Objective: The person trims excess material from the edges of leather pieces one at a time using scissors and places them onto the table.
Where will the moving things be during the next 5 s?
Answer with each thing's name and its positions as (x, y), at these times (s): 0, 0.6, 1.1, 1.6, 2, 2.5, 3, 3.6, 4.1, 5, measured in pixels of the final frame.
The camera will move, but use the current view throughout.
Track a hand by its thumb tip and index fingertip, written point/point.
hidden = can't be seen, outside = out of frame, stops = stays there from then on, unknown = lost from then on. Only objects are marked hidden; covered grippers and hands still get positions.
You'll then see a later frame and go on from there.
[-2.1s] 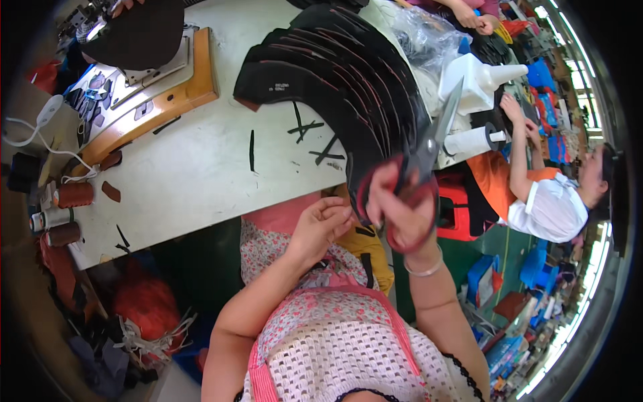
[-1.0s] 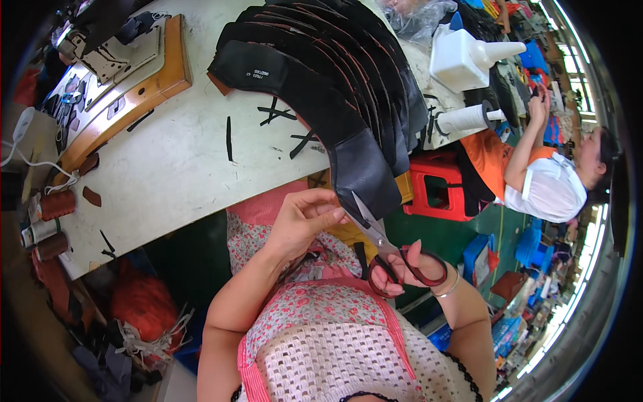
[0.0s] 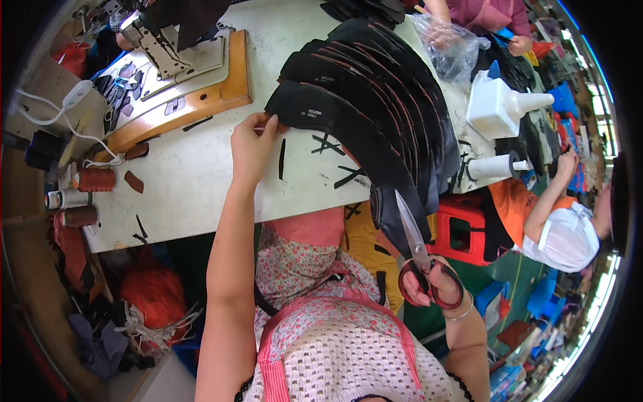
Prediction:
red-handled scissors: (422, 260) (307, 224) (279, 224) (335, 264) (426, 213) (397, 293) (407, 282) (401, 272) (398, 263) (364, 228)
curved black leather piece: (368, 143) (334, 158) (327, 172) (215, 173) (204, 166) stops
curved black leather piece: hidden (371, 109) (371, 109) (371, 109) (371, 109) (376, 140) (362, 151) (357, 149) (352, 146) (342, 146)
left hand: (273, 121)/(267, 118) (240, 192)/(243, 173) (244, 209)/(247, 198) (131, 192)/(127, 180) (343, 273)/(342, 256) (365, 235)/(370, 221) (365, 240)/(371, 225) (362, 241)/(369, 229) (362, 241)/(371, 228) (257, 132)/(268, 126)
right hand: (440, 265)/(415, 290) (341, 203)/(315, 264) (310, 212)/(279, 255) (325, 286)/(345, 263) (405, 220)/(427, 220) (401, 316)/(391, 312) (441, 283)/(389, 311) (431, 261)/(398, 307) (428, 254)/(395, 298) (405, 229)/(363, 275)

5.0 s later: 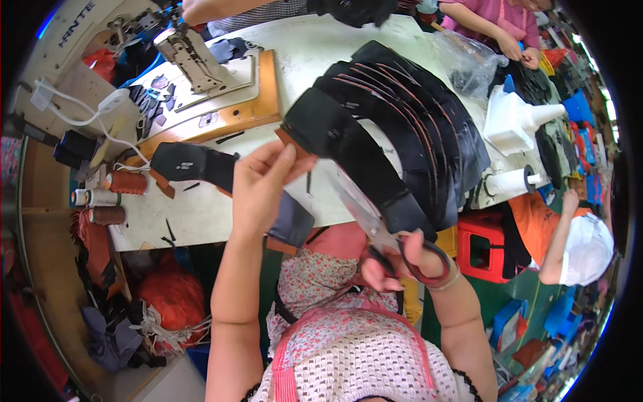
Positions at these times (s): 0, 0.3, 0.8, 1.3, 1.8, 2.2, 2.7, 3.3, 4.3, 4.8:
red-handled scissors: (384, 237) (347, 228) (335, 225) (382, 167) (287, 152) (439, 218) (448, 249) (459, 299) (440, 217) (445, 284)
curved black leather piece: (366, 163) (352, 187) (349, 187) (315, 188) (242, 183) (278, 203) stops
curved black leather piece: (410, 141) (410, 141) (410, 141) (410, 141) (410, 141) (405, 143) (405, 161) (401, 180) (237, 186) (237, 186)
curved black leather piece: hidden hidden hidden hidden hidden hidden hidden hidden (410, 145) (411, 168)
left hand: (289, 148)/(299, 143) (282, 192)/(292, 175) (300, 205)/(308, 188) (202, 188)/(202, 164) (213, 207)/(195, 195) (397, 226)/(402, 227) (401, 253)/(400, 238) (393, 229)/(385, 210) (221, 231)/(209, 226) (398, 250)/(403, 236)
right hand: (419, 238)/(381, 282) (390, 207)/(343, 277) (379, 215)/(331, 265) (357, 210)/(370, 180) (287, 169)/(305, 153) (425, 228)/(443, 223) (420, 252)/(433, 248) (412, 299)/(417, 274) (425, 226)/(443, 226) (440, 293)/(432, 293)

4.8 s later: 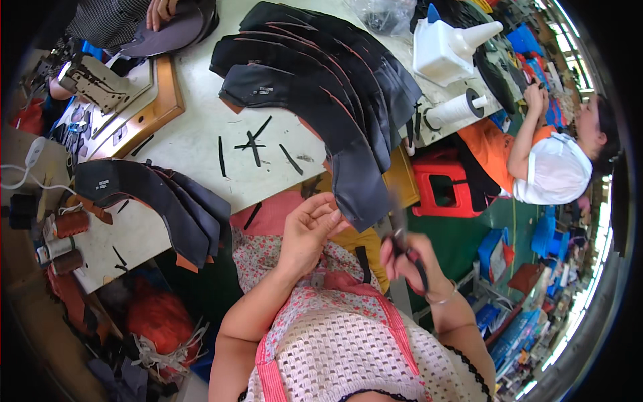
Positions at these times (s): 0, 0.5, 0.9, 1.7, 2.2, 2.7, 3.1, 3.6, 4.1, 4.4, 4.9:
red-handled scissors: (400, 236) (390, 248) (382, 247) (405, 199) (426, 189) (348, 246) (320, 241) (313, 243) (305, 238) (363, 204) (141, 158)
curved black leather piece: (325, 119) (320, 128) (312, 125) (305, 140) (325, 156) (339, 179) (289, 181) (298, 190) (296, 185) (298, 194) (138, 192)
left hand: (336, 211)/(338, 195) (341, 221)/(342, 202) (335, 222)/(336, 206) (341, 237)/(342, 219) (237, 154)/(238, 145) (262, 195)/(274, 181) (254, 215)/(261, 196) (246, 218)/(255, 194) (267, 220)/(273, 203) (254, 230)/(265, 218) (112, 240)/(111, 229)
right hand: (396, 248)/(389, 249) (419, 238)/(379, 283) (408, 235)/(394, 281) (387, 229)/(389, 229) (397, 212)/(404, 204) (399, 253)/(340, 281) (368, 220)/(339, 281) (369, 227)/(321, 291) (355, 223)/(316, 285) (356, 258)/(354, 233) (153, 190)/(156, 156)

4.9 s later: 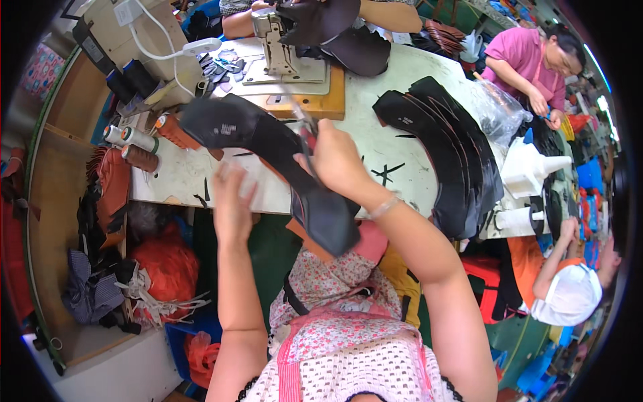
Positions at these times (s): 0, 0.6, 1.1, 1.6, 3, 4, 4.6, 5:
red-handled scissors: (306, 129) (385, 273) (468, 219) (441, 291) (453, 271) (403, 220) (415, 278) (459, 250)
curved black leather piece: (283, 151) (355, 281) (396, 278) (396, 278) (396, 278) hidden hidden hidden
curved black leather piece: (440, 146) (440, 146) (446, 165) (438, 179) (419, 178) (428, 202) (386, 283) (397, 286)
left hand: (233, 169)/(227, 161) (370, 326)/(372, 322) (427, 221)/(429, 222) (423, 247)/(425, 234) (368, 128)/(367, 131) (377, 201)/(386, 194) (322, 279)/(326, 275) (362, 249)/(365, 242)
right hand: (301, 158)/(319, 137) (385, 288)/(398, 272) (455, 222)/(469, 223) (458, 306)/(427, 311) (474, 274)/(446, 302) (436, 209)/(395, 257) (401, 293)/(414, 280) (446, 255)/(462, 254)

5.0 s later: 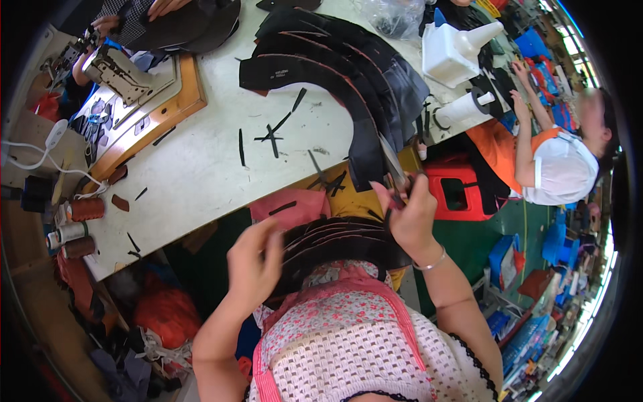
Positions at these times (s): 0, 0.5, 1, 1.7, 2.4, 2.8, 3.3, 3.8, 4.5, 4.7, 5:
red-handled scissors: (398, 179) (404, 214) (392, 236) (387, 228) (395, 213) (309, 182) (291, 196) (377, 159) (404, 166) (419, 175) (398, 236)
curved black leather piece: (347, 98) (333, 124) (330, 117) (324, 115) (322, 115) (310, 134) (297, 155) (315, 196) (341, 252) (341, 252) hidden
curved black leather piece: hidden hidden hidden hidden (350, 87) (350, 87) (350, 87) (350, 87) (350, 87) (349, 105) (342, 112)
left hand: (276, 233)/(277, 223) (344, 202)/(351, 194) (347, 204)/(355, 192) (346, 205)/(352, 192) (237, 85)/(238, 82) (234, 136)/(238, 122) (241, 178)/(242, 161) (240, 227)/(240, 201) (254, 248)/(260, 242) (337, 186)/(345, 186) (347, 192)/(353, 192)
right hand: (385, 191)/(402, 183) (393, 227)/(396, 225) (432, 224)/(380, 275) (418, 210)/(399, 264) (420, 207)/(406, 247) (355, 161)/(320, 234) (330, 168)/(317, 246) (356, 192)/(371, 162) (387, 171)/(404, 172) (379, 178)/(395, 183) (409, 251)/(388, 253)

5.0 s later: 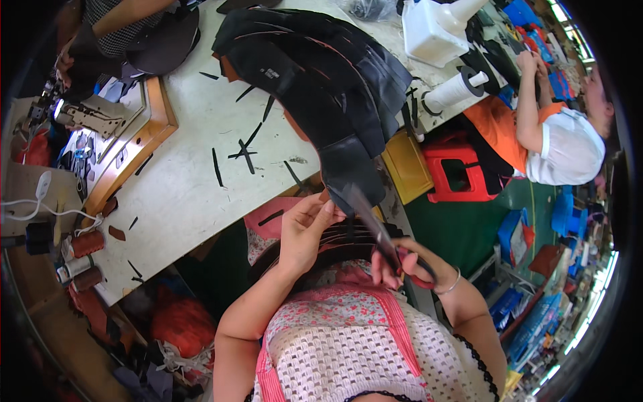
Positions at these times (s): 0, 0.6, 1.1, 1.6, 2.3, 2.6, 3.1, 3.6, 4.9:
red-handled scissors: (387, 246) (389, 244) (390, 242) (384, 237) (336, 215) (290, 217) (275, 231) (380, 185) (384, 248)
curved black leather piece: (320, 113) (315, 120) (312, 118) (307, 122) (321, 125) (314, 151) (309, 171) (328, 249) hidden
curved black leather piece: hidden hidden hidden hidden hidden (322, 68) (322, 68) (322, 68) (323, 106)
left hand: (329, 203)/(337, 201) (340, 209)/(348, 199) (334, 207)/(342, 198) (335, 209)/(344, 202) (208, 123)/(222, 115) (203, 183)/(212, 167) (219, 212)/(229, 200) (228, 301)/(244, 298) (344, 197)/(350, 183)
right hand: (398, 264)/(379, 263) (421, 229)/(393, 279) (419, 222)/(402, 278) (401, 227)/(398, 268) (371, 206)/(346, 257) (331, 185)/(315, 267) (311, 210)/(296, 270) (363, 246)/(371, 218) (394, 279)/(386, 274)

